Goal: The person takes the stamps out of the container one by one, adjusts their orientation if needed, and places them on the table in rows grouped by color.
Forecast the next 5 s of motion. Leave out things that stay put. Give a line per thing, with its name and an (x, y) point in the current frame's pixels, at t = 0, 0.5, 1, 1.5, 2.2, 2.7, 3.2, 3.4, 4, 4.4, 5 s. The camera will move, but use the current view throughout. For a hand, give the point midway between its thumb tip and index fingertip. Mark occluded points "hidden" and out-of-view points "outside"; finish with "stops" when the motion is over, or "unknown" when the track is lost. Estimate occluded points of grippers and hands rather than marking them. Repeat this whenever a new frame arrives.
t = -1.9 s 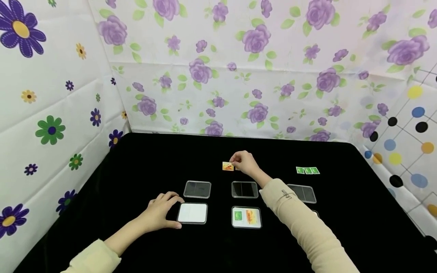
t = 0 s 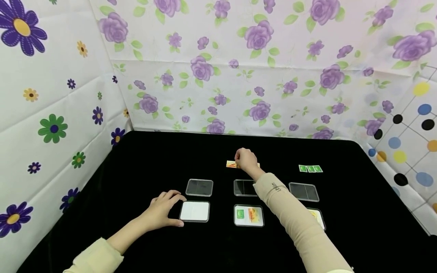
left hand: (183, 210) (183, 209) (183, 209) (184, 209) (187, 205) (202, 203) (223, 206) (230, 204) (236, 205) (235, 213) (236, 214)
right hand: (234, 159) (235, 157) (236, 159) (239, 160) (244, 162) (248, 166) (249, 174) (250, 178) (247, 189) (244, 200) (240, 208)

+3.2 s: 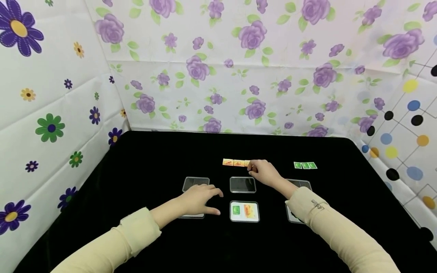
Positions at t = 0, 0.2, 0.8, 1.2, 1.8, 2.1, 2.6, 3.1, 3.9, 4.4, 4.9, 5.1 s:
left hand: (219, 202) (225, 201) (231, 202) (231, 209) stops
right hand: (245, 171) (246, 175) (242, 185) (240, 196) (236, 205) stops

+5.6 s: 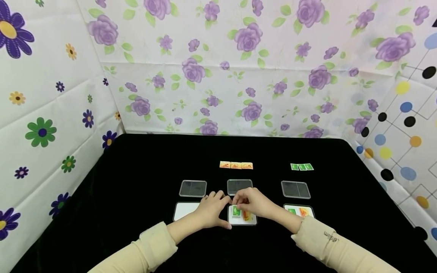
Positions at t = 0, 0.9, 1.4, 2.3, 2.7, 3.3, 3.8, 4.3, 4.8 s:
green stamp: (236, 212) (243, 205) (250, 203) (266, 182) (274, 173) (284, 165) (287, 164) stops
right hand: (232, 205) (240, 201) (245, 198) (265, 179) (272, 169) (281, 161) stops

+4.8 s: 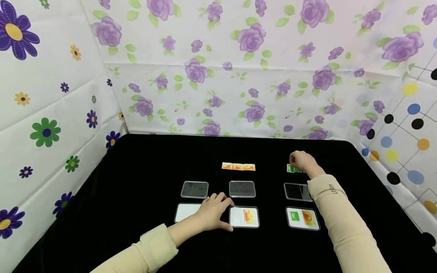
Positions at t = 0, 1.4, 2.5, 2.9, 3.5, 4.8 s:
right hand: (287, 163) (288, 164) (290, 164) (292, 165) (286, 169) (267, 187)

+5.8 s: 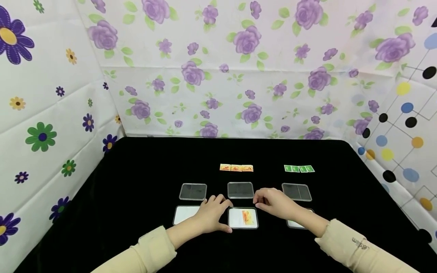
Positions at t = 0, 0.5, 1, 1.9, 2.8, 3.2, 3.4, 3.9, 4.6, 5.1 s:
orange stamp: (247, 218) (247, 218) (247, 218) (247, 217) (248, 216) (248, 216) (249, 214) (251, 209) (257, 189) (261, 184)
right hand: (252, 203) (248, 209) (247, 214) (246, 214) (246, 214) (244, 211) (245, 210) (249, 207) (255, 186) (258, 178)

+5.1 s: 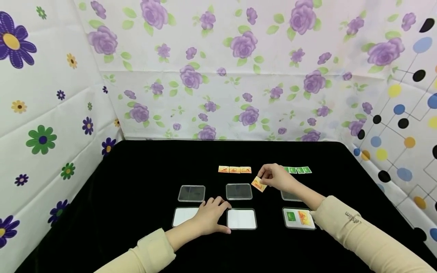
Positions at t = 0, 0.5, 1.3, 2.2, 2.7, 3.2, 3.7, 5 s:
orange stamp: (259, 184) (262, 175) (261, 169) (259, 171) stops
right hand: (256, 179) (259, 171) (258, 166) (255, 166) stops

